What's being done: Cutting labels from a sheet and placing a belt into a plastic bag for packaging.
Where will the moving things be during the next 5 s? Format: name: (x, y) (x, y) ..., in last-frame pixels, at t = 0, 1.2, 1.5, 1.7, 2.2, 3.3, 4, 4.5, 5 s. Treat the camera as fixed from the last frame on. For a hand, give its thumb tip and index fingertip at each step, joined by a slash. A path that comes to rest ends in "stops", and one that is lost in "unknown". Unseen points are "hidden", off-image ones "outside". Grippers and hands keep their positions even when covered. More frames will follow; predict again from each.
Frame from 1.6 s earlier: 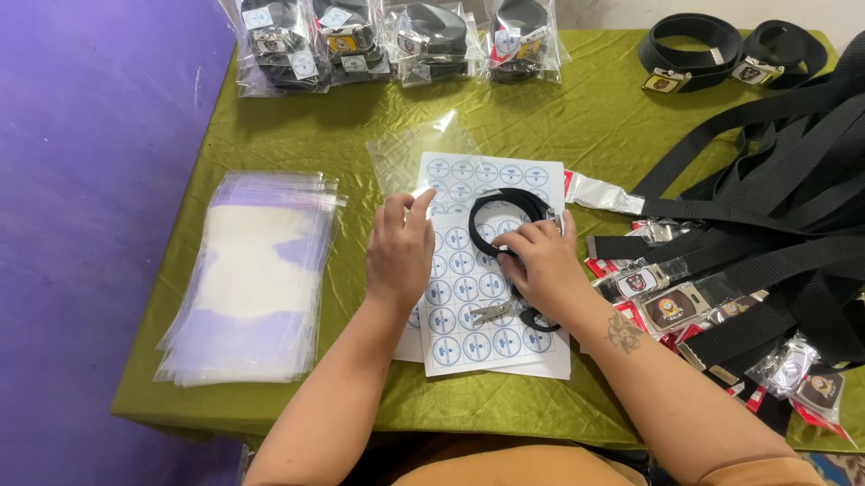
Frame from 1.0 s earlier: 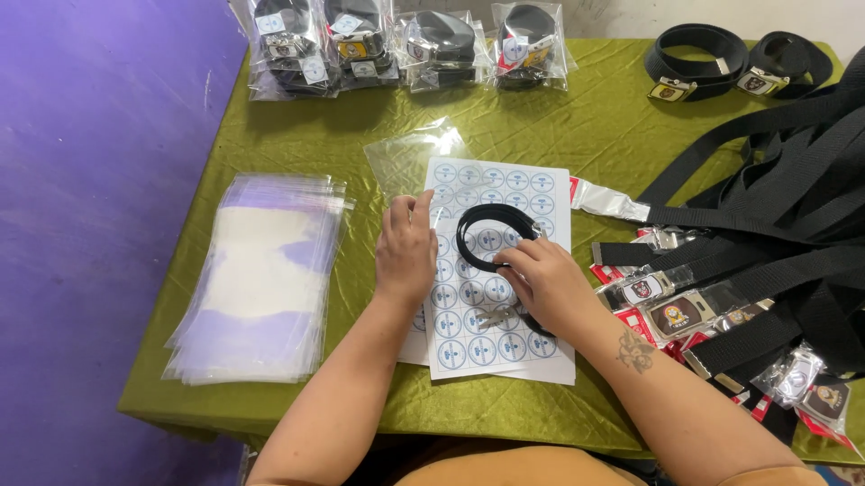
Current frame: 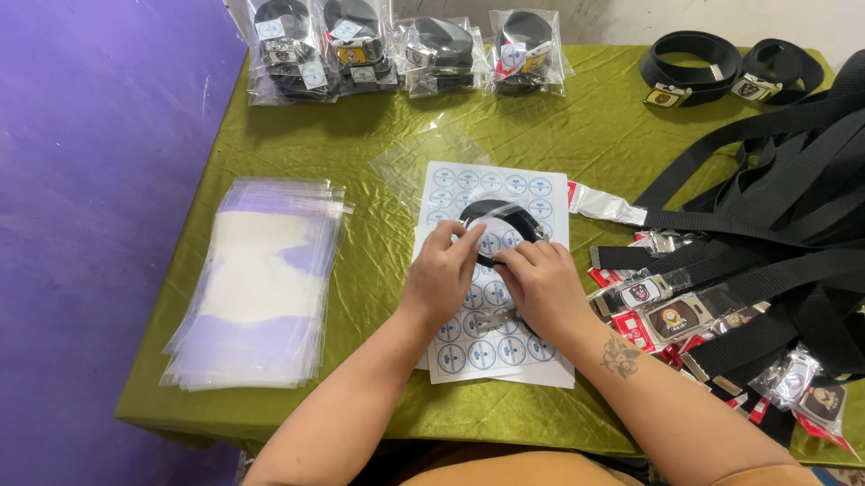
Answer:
coiled black belt: (499, 234) (508, 212) (505, 214) (495, 221) (489, 237) (475, 239) (480, 217) (476, 232) (486, 230)
clear plastic bag: (435, 173) (445, 186) (443, 186) (435, 190) (445, 215) (445, 219) (439, 205) (449, 213) (460, 210)
left hand: (476, 245)/(482, 228) (418, 218)/(359, 215) (391, 211)/(358, 217) (422, 208)/(427, 215) (470, 236)/(459, 225) (467, 229)/(466, 226) (486, 245)/(466, 212) (491, 235)/(481, 237) (494, 240)/(479, 236)
right hand: (499, 266)/(498, 257) (508, 252)/(504, 240) (505, 253)/(503, 240) (496, 261)/(494, 251) (486, 272)/(487, 260) (479, 266)/(496, 245) (494, 260)/(494, 242) (484, 270)/(486, 242) (490, 260)/(495, 238)

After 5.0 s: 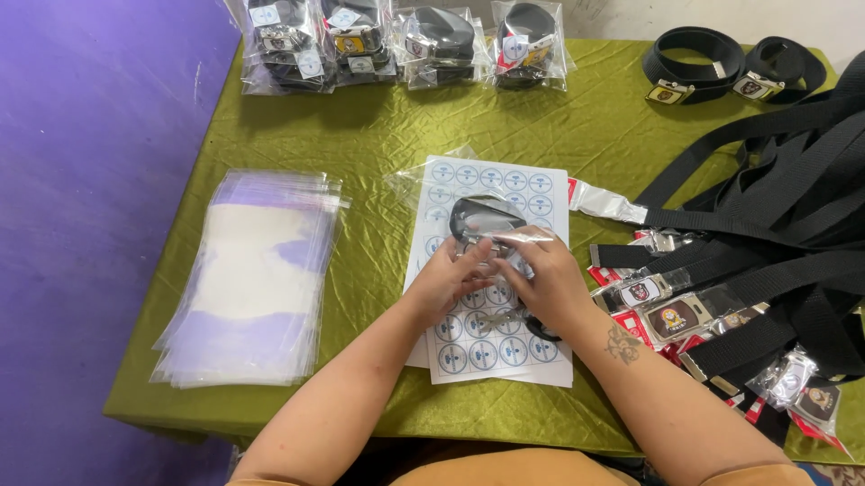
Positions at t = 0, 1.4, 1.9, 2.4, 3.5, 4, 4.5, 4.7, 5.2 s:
coiled black belt: (487, 228) (484, 223) (484, 220) (487, 216) (458, 204) stops
clear plastic bag: (459, 207) (465, 217) (470, 215) (480, 211) (458, 189) stops
black-handled scissors: (518, 317) (518, 317) (518, 317) (518, 317) (470, 329) (588, 216) (574, 225) stops
left hand: (494, 239)/(478, 233) (469, 228)/(475, 231) (485, 235)/(490, 237) (530, 308)/(507, 275) (446, 226)/(442, 221) (473, 266)/(470, 247) (488, 254)/(487, 252) (492, 256)/(494, 244) (497, 261)/(512, 222)
right hand: (490, 258)/(495, 236) (493, 265)/(482, 240) (482, 264)/(486, 241) (500, 263)/(494, 237) (496, 334)/(492, 329) (599, 233)/(598, 226) (522, 257)/(505, 235) (526, 255)/(494, 229) (520, 253)/(495, 252)

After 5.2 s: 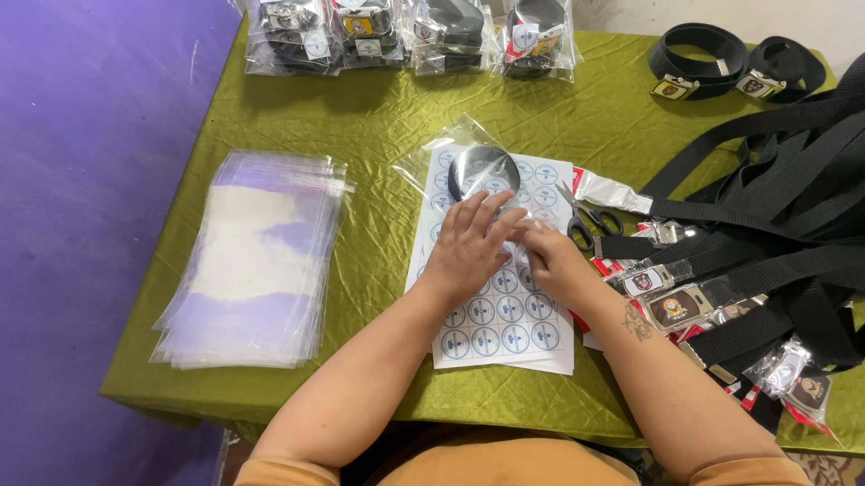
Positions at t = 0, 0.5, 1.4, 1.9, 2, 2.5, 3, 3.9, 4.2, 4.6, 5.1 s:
clear plastic bag: (473, 178) (475, 188) (487, 213) (494, 218) (494, 218) (496, 218) (501, 222) (501, 208) (504, 181) stops
left hand: (504, 250)/(521, 211) (511, 251)/(533, 220) (525, 274)/(553, 249) (531, 283)/(560, 259) (531, 283)/(563, 260) (533, 283)/(563, 259) (536, 289)/(567, 269) (424, 202)/(425, 181) (424, 202)/(422, 186) (431, 206)/(423, 203) (450, 308)/(449, 269)
right hand: (527, 242)/(503, 240) (520, 258)/(511, 247) (536, 278)/(530, 258) (535, 292)/(529, 265) (534, 295)/(528, 266) (512, 277)/(506, 240) (501, 264)/(494, 220) (522, 224)/(510, 199) (518, 181)/(501, 158) (615, 204)/(611, 198) (600, 228)/(600, 225)

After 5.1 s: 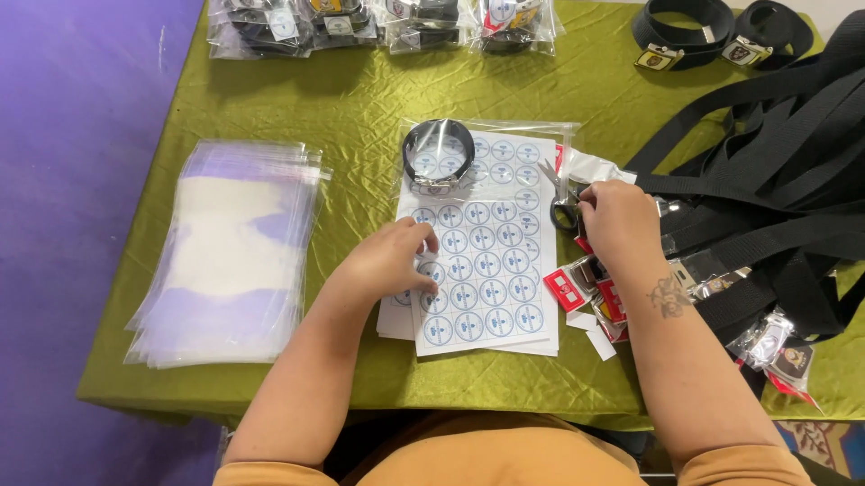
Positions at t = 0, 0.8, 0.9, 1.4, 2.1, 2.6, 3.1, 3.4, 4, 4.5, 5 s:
black-handled scissors: (564, 197) (650, 162) (575, 199) (495, 243) (492, 240) (491, 239) (494, 255) (492, 252) stops
small paper label with round blue logo: hidden hidden hidden hidden hidden (421, 223) (447, 192) (462, 206) (475, 216) stops
left hand: (433, 293)/(430, 254) (436, 247)/(409, 230) (440, 263)/(407, 237) (428, 265)/(418, 237) (415, 258)/(384, 235) (421, 230)/(419, 229) (446, 192)/(426, 209) (456, 204)/(441, 221) (473, 216)/(451, 233) stops
right hand: (585, 206)/(585, 203) (641, 170)/(642, 167) (563, 213)/(559, 215) (513, 251)/(492, 261) (512, 257)/(495, 261) (507, 258)/(491, 261) (494, 301)/(485, 278) (504, 286)/(478, 285) (503, 277)/(475, 263) (502, 277)/(475, 264) (500, 277)/(484, 285)

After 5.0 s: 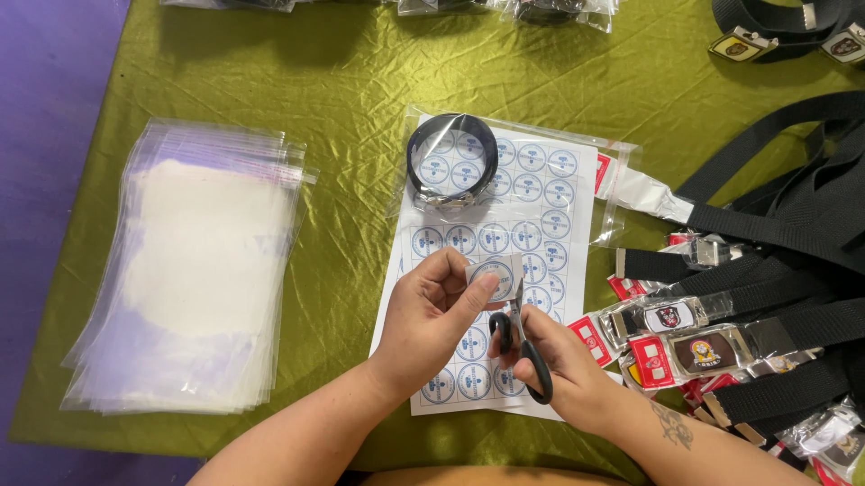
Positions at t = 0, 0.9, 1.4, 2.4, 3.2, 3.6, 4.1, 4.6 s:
black-handled scissors: (519, 331) (519, 330) (519, 329) (521, 329) (524, 328) (521, 325) (597, 266) (520, 279)
small paper label with round blue logo: (493, 279) (495, 282) (496, 283) (497, 287) (500, 291) (491, 280) (530, 343) (505, 319)
left hand: (491, 282)/(463, 300) (492, 285)/(466, 302) (493, 286)/(467, 301) (497, 286)/(465, 305) (503, 292)/(469, 310) (497, 286)/(479, 286) (530, 343)/(528, 340) (506, 330)/(511, 314)
right hand: (519, 361)/(495, 344) (517, 363)/(506, 357) (516, 362)/(510, 358) (515, 357)/(509, 353) (516, 352)/(515, 351) (512, 352)/(520, 349) (575, 276)/(571, 281) (527, 309)/(534, 282)

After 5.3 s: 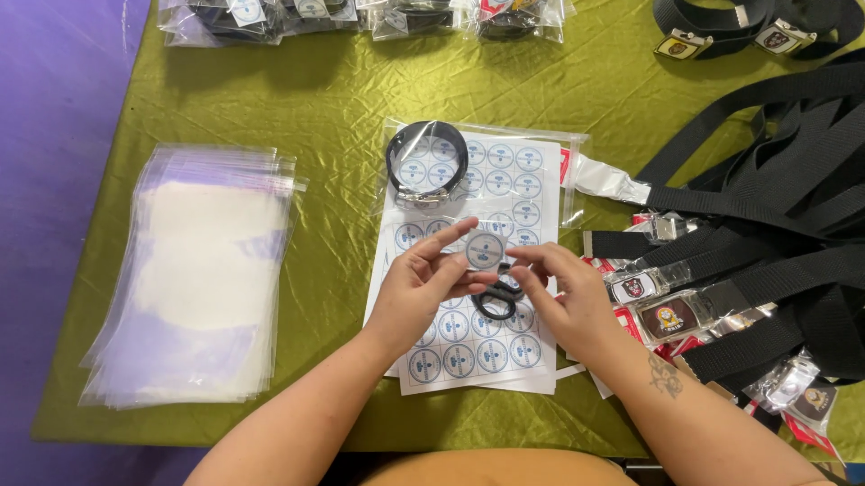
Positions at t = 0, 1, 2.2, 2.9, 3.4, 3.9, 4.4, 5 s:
coiled black belt: (426, 161) (426, 161) (426, 161) (426, 161) (426, 161) (426, 161) (435, 193) (430, 203)
clear plastic bag: (481, 170) (481, 170) (481, 170) (478, 176) (477, 190) (482, 210) (484, 218) (482, 230)
small paper label with round blue logo: (484, 251) (495, 280) (556, 178) (458, 174) (441, 182) (416, 192) (417, 212) (413, 222)
left hand: (462, 259)/(474, 222) (483, 270)/(478, 240) (488, 287)/(493, 278) (488, 281)/(480, 224) (465, 246)/(469, 208) (372, 204)/(376, 178) (390, 218)/(392, 186) (425, 248)/(399, 185)
right hand: (516, 269)/(509, 250) (506, 286)/(503, 272) (566, 184)/(571, 173) (476, 178)/(470, 177) (452, 184)/(453, 181) (432, 192)/(434, 193) (431, 210)/(435, 215) (435, 220)/(431, 222)

